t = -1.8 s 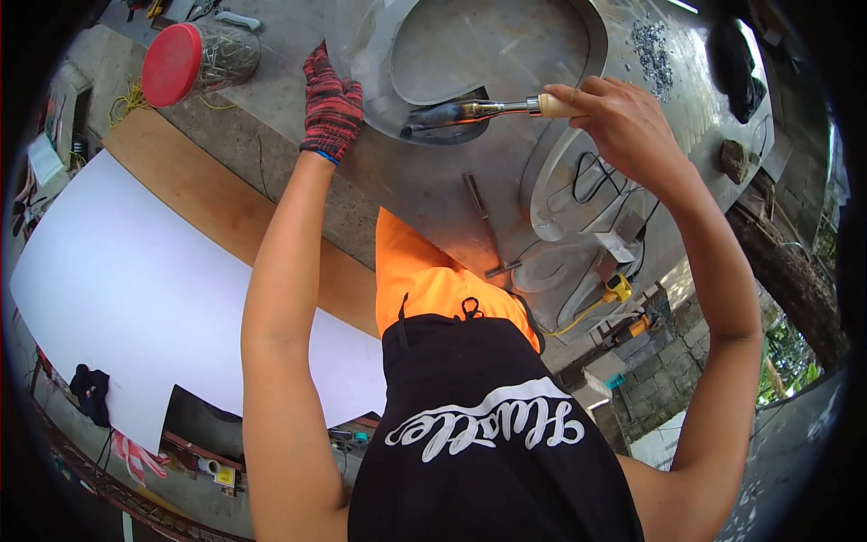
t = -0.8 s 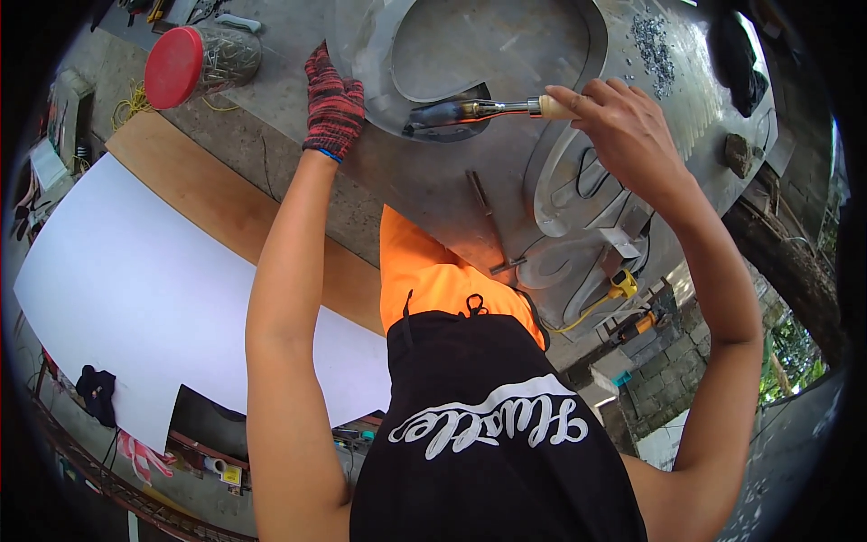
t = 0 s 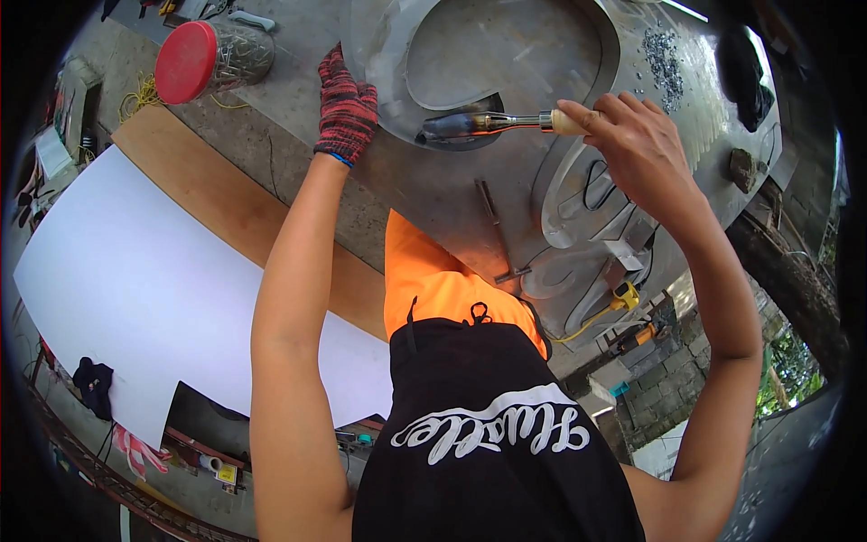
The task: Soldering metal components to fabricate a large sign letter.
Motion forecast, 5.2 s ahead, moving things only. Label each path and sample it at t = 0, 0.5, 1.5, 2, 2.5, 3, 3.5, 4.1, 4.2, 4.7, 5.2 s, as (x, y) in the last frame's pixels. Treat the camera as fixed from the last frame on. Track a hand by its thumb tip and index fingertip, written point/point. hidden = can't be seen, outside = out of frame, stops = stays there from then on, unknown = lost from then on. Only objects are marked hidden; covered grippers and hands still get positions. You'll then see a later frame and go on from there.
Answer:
wooden-handled soldering iron: (518, 122) (524, 118) (756, 174) (747, 219) (725, 190) (719, 187) (728, 196) stops
large curved metal sign letter: (394, 51) (393, 51) (393, 60) outside outside (388, 25) (400, 48) (411, 42) (412, 38) (407, 23) (409, 24)
left hand: (362, 84)/(338, 43) (361, 82)/(339, 41) (371, 66)/(340, 34) (339, 82)/(316, 52) (320, 89)/(299, 57) (351, 84)/(322, 47) (369, 72)/(339, 37) (383, 62)/(350, 34) (384, 63)/(355, 29) (372, 80)/(347, 38) (370, 84)/(342, 44)
right hand: (597, 135)/(571, 104) (609, 133)/(583, 101) (741, 230)/(745, 216) (721, 231)/(722, 231) (704, 197)/(704, 200) (709, 202)/(715, 208) (646, 189)/(654, 175) (567, 203)/(569, 186) (564, 188)/(568, 169) (508, 119)/(517, 104) (505, 123)/(507, 104)

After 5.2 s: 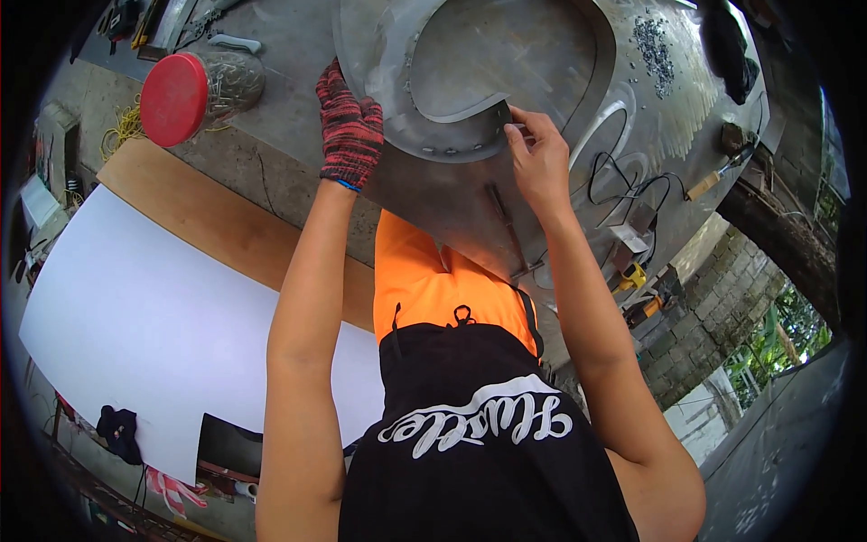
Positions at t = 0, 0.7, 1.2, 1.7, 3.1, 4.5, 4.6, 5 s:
large curved metal sign letter: (404, 34) (398, 58) (395, 56) (401, 33) outside outside outside outside
left hand: (369, 99)/(335, 59) (374, 93)/(341, 54) (374, 90)/(338, 53) (367, 82)/(330, 51) (340, 68)/(305, 47) (337, 48)/(315, 23) (334, 46)/(312, 20) (336, 43)/(322, 6)
right hand: (510, 127)/(510, 107) (513, 121)/(516, 104) (511, 122)/(513, 104) (547, 140)/(551, 121) (559, 270)/(562, 256) (572, 240)/(574, 224) (568, 234)/(570, 219) (548, 241)/(549, 226)

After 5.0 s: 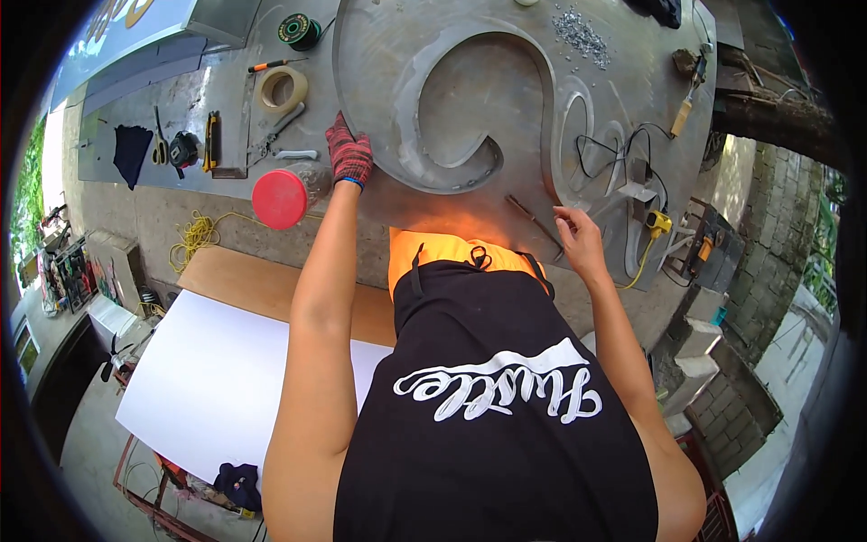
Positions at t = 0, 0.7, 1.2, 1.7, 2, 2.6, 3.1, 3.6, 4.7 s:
large curved metal sign letter: (417, 70) (416, 77) (418, 62) (444, 46) stops
left hand: (362, 135)/(340, 111) (366, 125)/(346, 105) (363, 130)/(340, 115) (362, 152)/(332, 141) (373, 197)/(347, 181) (383, 231)/(381, 225) (383, 219)/(380, 210) (389, 234)/(384, 226) (342, 207)/(344, 200)
right hand: (560, 220)/(557, 209) (550, 226)/(548, 216) (554, 219)/(552, 208) (550, 231)/(549, 220) (547, 224)/(545, 214) (541, 223)/(537, 212) (544, 229)/(542, 217) (546, 231)/(543, 219) (525, 270)/(524, 262)

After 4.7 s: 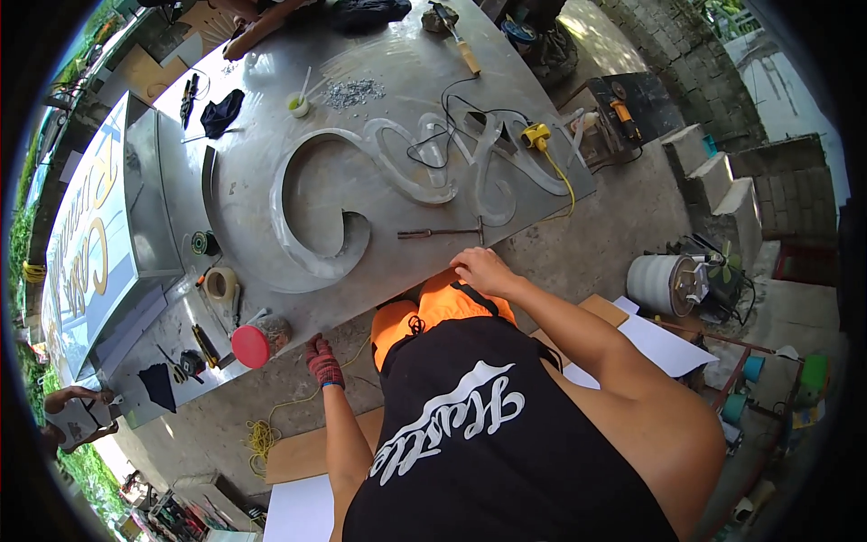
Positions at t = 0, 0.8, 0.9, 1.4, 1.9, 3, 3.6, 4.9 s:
large curved metal sign letter: (282, 173) (282, 173) (282, 173) (282, 173) (282, 173) (290, 235) (304, 219) (316, 233)
small metal hammer: (443, 232) (434, 239) (437, 237) (425, 108) (417, 93) stops
left hand: (320, 338)/(319, 333) (396, 333)/(392, 330) (397, 344)/(394, 342) (351, 329)/(347, 326) (314, 297)/(302, 298) (325, 252)/(318, 254) (347, 253)/(341, 254) (328, 283)/(305, 285)
right hand: (458, 272)/(455, 267) (463, 243)/(456, 233) (464, 241)/(458, 232) (442, 130)/(443, 120) (430, 106)/(431, 98) (461, 202)/(461, 198) (479, 201)/(479, 198) (431, 209)/(414, 201)

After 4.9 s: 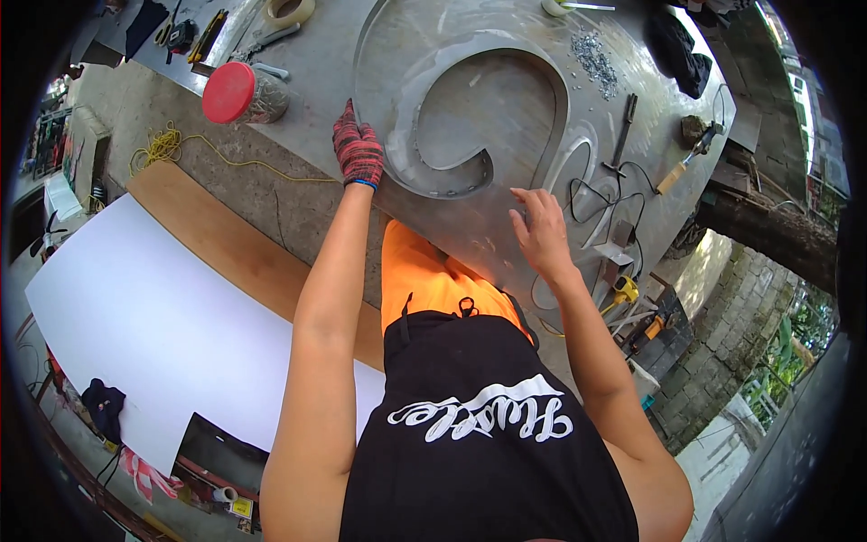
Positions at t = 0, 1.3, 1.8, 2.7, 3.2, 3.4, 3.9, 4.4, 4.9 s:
left hand: (363, 126)/(347, 100) (391, 127)/(370, 100) (391, 126)/(366, 100) (380, 137)/(357, 112) (370, 148)/(357, 122) (370, 153)/(362, 124) (365, 155)/(370, 126) (347, 151)/(352, 120) (391, 156)/(404, 151)
right hand: (515, 214)/(516, 190) (461, 199)/(456, 197) (461, 191)/(458, 188) (462, 191)/(457, 187) (462, 191)/(458, 188) (462, 190)/(458, 187) (466, 192)/(462, 179) (465, 192)/(460, 178) (457, 195)/(453, 181)

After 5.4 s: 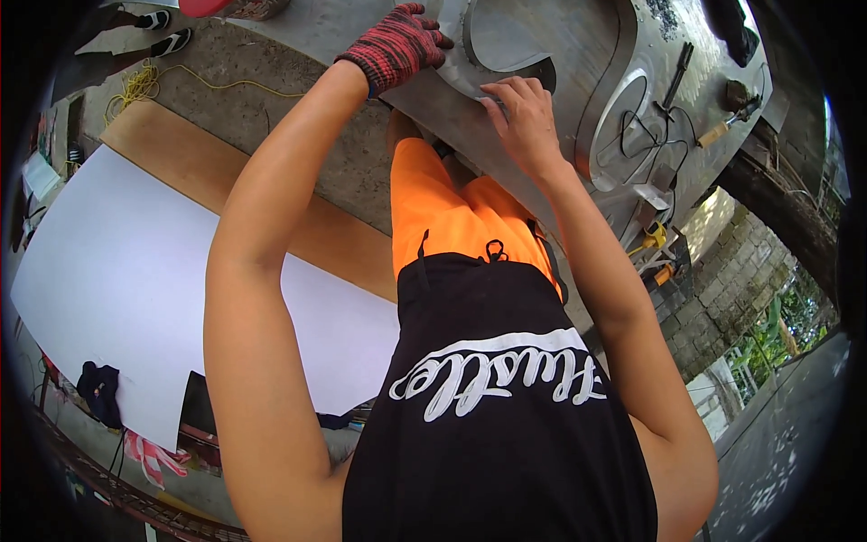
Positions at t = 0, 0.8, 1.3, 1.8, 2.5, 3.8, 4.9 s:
large curved metal sign letter: (458, 16) (459, 10) (456, 5) outside outside outside (458, 2)
right hand: (489, 104)/(486, 87) (458, 95)/(447, 82) (456, 97)/(445, 85) (457, 98)/(448, 84) (459, 103)/(453, 98) (508, 88)/(491, 78) (499, 86)/(491, 70)

